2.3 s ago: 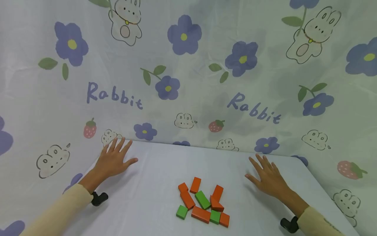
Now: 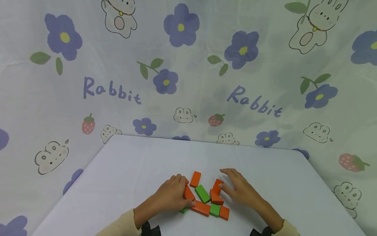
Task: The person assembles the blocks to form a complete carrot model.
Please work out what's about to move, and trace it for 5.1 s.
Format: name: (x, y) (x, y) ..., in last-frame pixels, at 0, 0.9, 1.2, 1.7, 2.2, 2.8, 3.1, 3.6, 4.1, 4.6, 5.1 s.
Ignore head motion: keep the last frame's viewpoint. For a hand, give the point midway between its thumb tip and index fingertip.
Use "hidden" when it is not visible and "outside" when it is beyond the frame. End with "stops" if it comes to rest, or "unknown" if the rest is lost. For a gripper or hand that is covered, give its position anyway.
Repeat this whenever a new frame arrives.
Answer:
orange rectangular block: (188, 193) (189, 192) (187, 173) (187, 165) stops
orange rectangular block: (217, 187) (218, 187) (217, 186) (217, 187) (217, 187) (217, 184) (213, 172) (200, 163) (196, 166) stops
left hand: (187, 198) (187, 194) (184, 177) (185, 166) stops
right hand: (217, 180) (213, 188) (213, 189) (213, 190) (214, 190) (214, 187) (210, 174) (196, 165) (192, 168) stops

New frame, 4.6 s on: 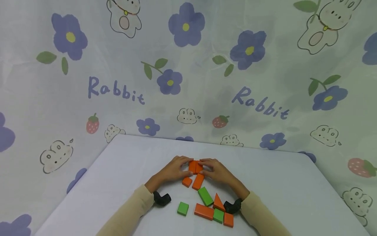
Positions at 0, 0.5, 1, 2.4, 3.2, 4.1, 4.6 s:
orange rectangular block: (198, 182) (198, 182) (198, 182) (197, 183) (209, 167) (206, 169) (206, 169)
right hand: (196, 170) (196, 169) (198, 167) (192, 187) (204, 168) (202, 171) (201, 171)

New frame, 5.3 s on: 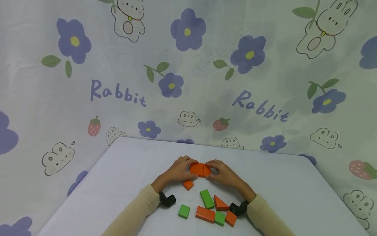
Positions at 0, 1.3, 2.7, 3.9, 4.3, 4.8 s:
orange square block: (231, 219) (231, 219) (233, 218) (202, 176) (198, 178) (196, 178)
right hand: (202, 173) (220, 179) (228, 223) (198, 179) (193, 180) (193, 182)

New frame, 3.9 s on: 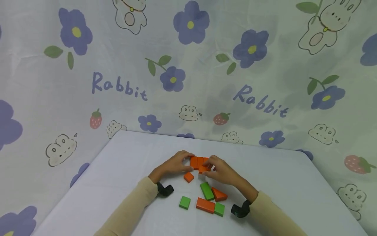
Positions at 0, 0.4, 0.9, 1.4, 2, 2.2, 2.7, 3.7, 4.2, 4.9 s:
orange square block: (188, 177) (188, 177) (188, 177) (188, 177) (188, 177) (188, 177) (188, 177) (188, 178) (189, 180) (207, 163)
right hand: (199, 172) (194, 174) (194, 175) (194, 174) (197, 169) (200, 169) (201, 170) (187, 181) (186, 184) (205, 166)

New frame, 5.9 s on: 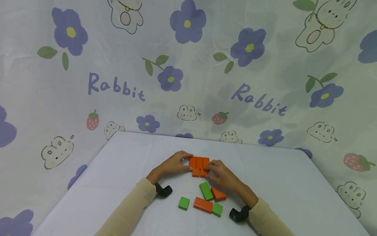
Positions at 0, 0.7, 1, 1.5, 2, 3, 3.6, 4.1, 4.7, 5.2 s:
orange rectangular block: (203, 205) (203, 205) (203, 205) (203, 205) (203, 205) (204, 183) (201, 184) (200, 181) stops
right hand: (201, 176) (201, 177) (201, 176) (205, 174) (208, 200) (202, 188) (199, 189) (197, 184) stops

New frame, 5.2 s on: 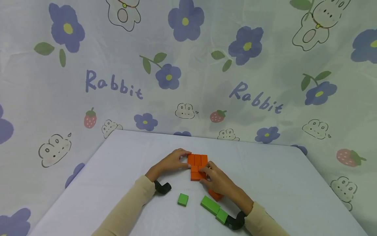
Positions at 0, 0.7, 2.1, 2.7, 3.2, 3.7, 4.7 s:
orange triangular block: (216, 195) (216, 195) (212, 183) (199, 181) stops
right hand: (196, 179) (217, 188) (213, 185) (200, 184) (198, 184) (198, 184) (209, 207)

